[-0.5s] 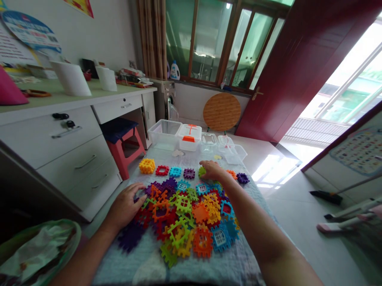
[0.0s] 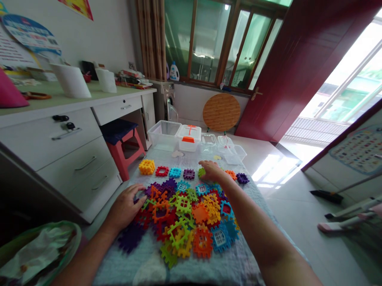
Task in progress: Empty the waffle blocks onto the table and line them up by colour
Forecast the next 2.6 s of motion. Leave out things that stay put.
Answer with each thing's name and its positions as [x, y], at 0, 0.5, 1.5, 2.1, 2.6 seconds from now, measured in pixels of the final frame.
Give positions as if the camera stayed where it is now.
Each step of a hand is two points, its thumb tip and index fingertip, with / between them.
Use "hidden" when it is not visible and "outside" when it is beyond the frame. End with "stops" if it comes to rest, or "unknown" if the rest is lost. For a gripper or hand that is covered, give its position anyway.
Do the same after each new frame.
green waffle block: [241, 219] [241, 219] [241, 219] [245, 216] [246, 211]
right hand: [203, 177]/[198, 164] [203, 176]/[198, 164] [239, 201]/[237, 194] [242, 221]/[237, 201] [247, 200]/[242, 195]

